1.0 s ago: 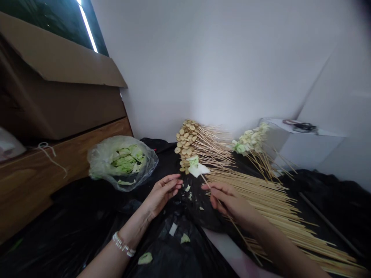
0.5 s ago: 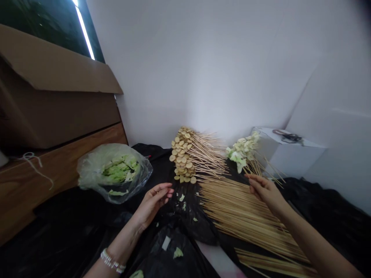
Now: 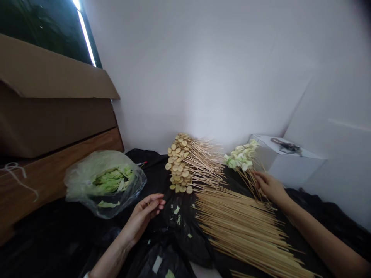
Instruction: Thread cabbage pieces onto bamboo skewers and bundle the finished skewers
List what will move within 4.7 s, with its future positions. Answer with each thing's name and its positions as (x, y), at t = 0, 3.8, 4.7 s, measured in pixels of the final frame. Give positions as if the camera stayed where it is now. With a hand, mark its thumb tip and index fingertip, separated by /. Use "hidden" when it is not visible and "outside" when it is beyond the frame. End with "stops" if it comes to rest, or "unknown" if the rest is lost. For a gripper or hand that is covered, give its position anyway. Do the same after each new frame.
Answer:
right hand: (255, 175)/(251, 174) (206, 224)/(199, 221) (205, 222)/(201, 220)

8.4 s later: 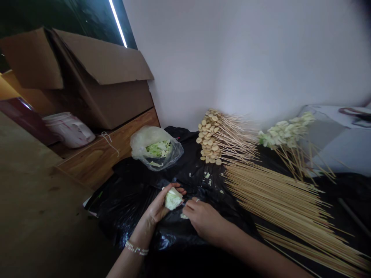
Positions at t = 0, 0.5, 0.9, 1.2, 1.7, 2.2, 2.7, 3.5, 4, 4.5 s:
pale cabbage chunk: (173, 199) (173, 199) (174, 199) (179, 184) (202, 165) (204, 166) (205, 169) (199, 173) (198, 173) (199, 179)
pale cabbage leaf piece: hidden hidden hidden hidden hidden hidden hidden (217, 168) (221, 168) (208, 169)
left hand: (173, 185)/(179, 185) (173, 184)/(179, 185) (174, 184)/(179, 186) (175, 169)/(184, 171) (203, 165)/(202, 158) (206, 169)/(205, 161) (206, 171)/(207, 163) (200, 166)/(207, 172) (203, 174)/(200, 171) (206, 169)/(202, 168)
right hand: (190, 215)/(186, 217) (193, 216)/(192, 221) (202, 183)/(197, 182) (200, 185)/(199, 187) (204, 178)/(209, 160) (205, 174)/(207, 163) (212, 175)/(210, 165) (216, 169)/(213, 166) (218, 168)/(218, 163) (208, 173)/(208, 169)

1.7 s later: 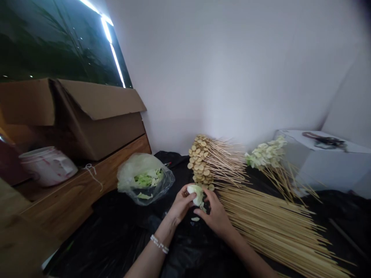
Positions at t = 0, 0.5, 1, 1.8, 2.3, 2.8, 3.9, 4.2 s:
pale cabbage chunk: (195, 194) (197, 195) (199, 198) (193, 205) (192, 204) (193, 211) hidden hidden
pale cabbage leaf piece: hidden hidden hidden (211, 196) (215, 197) (202, 198) (202, 201) (218, 192)
left hand: (196, 194)/(194, 186) (200, 199)/(198, 189) (200, 201)/(201, 191) (193, 196)/(201, 202) (197, 204)/(194, 201) (200, 199)/(195, 197) (200, 203)/(201, 203) (197, 207)/(199, 209)
right hand: (198, 210)/(202, 188) (200, 205)/(200, 191) (206, 205)/(203, 194) (210, 198)/(207, 194) (211, 197)/(212, 190) (202, 204)/(202, 198) (205, 196)/(205, 204) (218, 186)/(218, 196)

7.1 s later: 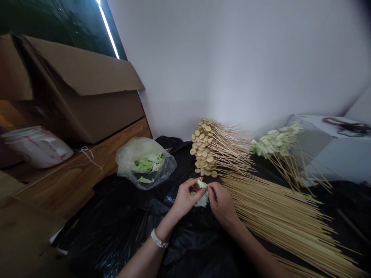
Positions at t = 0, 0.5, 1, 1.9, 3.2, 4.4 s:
left hand: (206, 190)/(204, 180) (201, 184)/(198, 176) (203, 186)/(203, 177) (197, 183)/(200, 181) (198, 188)/(201, 179) (198, 183)/(197, 179)
right hand: (209, 189)/(205, 190) (207, 188)/(205, 181) (207, 189)/(202, 185) (209, 183)/(205, 190) (205, 192)/(200, 184) (222, 182)/(215, 174)

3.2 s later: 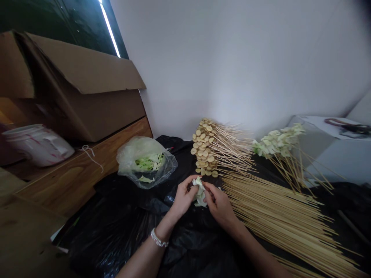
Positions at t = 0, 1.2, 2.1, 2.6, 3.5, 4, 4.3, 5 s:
pale cabbage leaf piece: (198, 185) (200, 181) (199, 179) (198, 178) (194, 175) (194, 175) (194, 175) (200, 179)
left hand: (199, 188)/(202, 179) (199, 182)/(198, 179) (198, 180)/(198, 177) (198, 180)/(197, 178) (195, 178)/(193, 175) (196, 179)/(193, 174) (195, 178)/(191, 176) (201, 183)/(199, 180)
right hand: (206, 192)/(201, 184) (223, 182)/(216, 174) (241, 189)/(239, 191) (243, 190)/(239, 191) (216, 190)/(210, 181) (214, 191)/(208, 183) (214, 193)/(208, 184) (215, 194)/(208, 185)

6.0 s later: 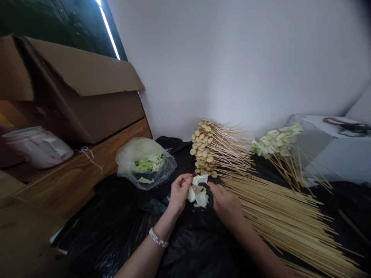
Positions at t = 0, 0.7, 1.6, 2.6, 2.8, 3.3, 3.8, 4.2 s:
pale cabbage leaf piece: (200, 180) (196, 181) (198, 181) (205, 173) (205, 174) (205, 172) (208, 170) (205, 173)
bamboo skewer: (217, 194) (214, 196) (215, 195) (221, 186) (221, 188) (221, 187) (222, 189) (219, 194)
white cabbage leaf piece: (201, 199) (201, 199) (201, 199) (202, 200) (202, 198) (195, 185) (202, 185) (204, 190)
left hand: (193, 177)/(193, 177) (189, 180)/(185, 168) (193, 179)/(190, 176) (203, 191)/(200, 191) (204, 203)/(203, 194) (199, 185)/(195, 184) (202, 189)/(201, 180) (206, 190)/(207, 186)
right hand: (214, 192)/(208, 183) (212, 195)/(204, 186) (212, 194)/(206, 185) (218, 187)/(214, 178) (218, 188)/(214, 179) (219, 186)/(213, 178) (213, 186)/(211, 182) (208, 191)/(206, 187)

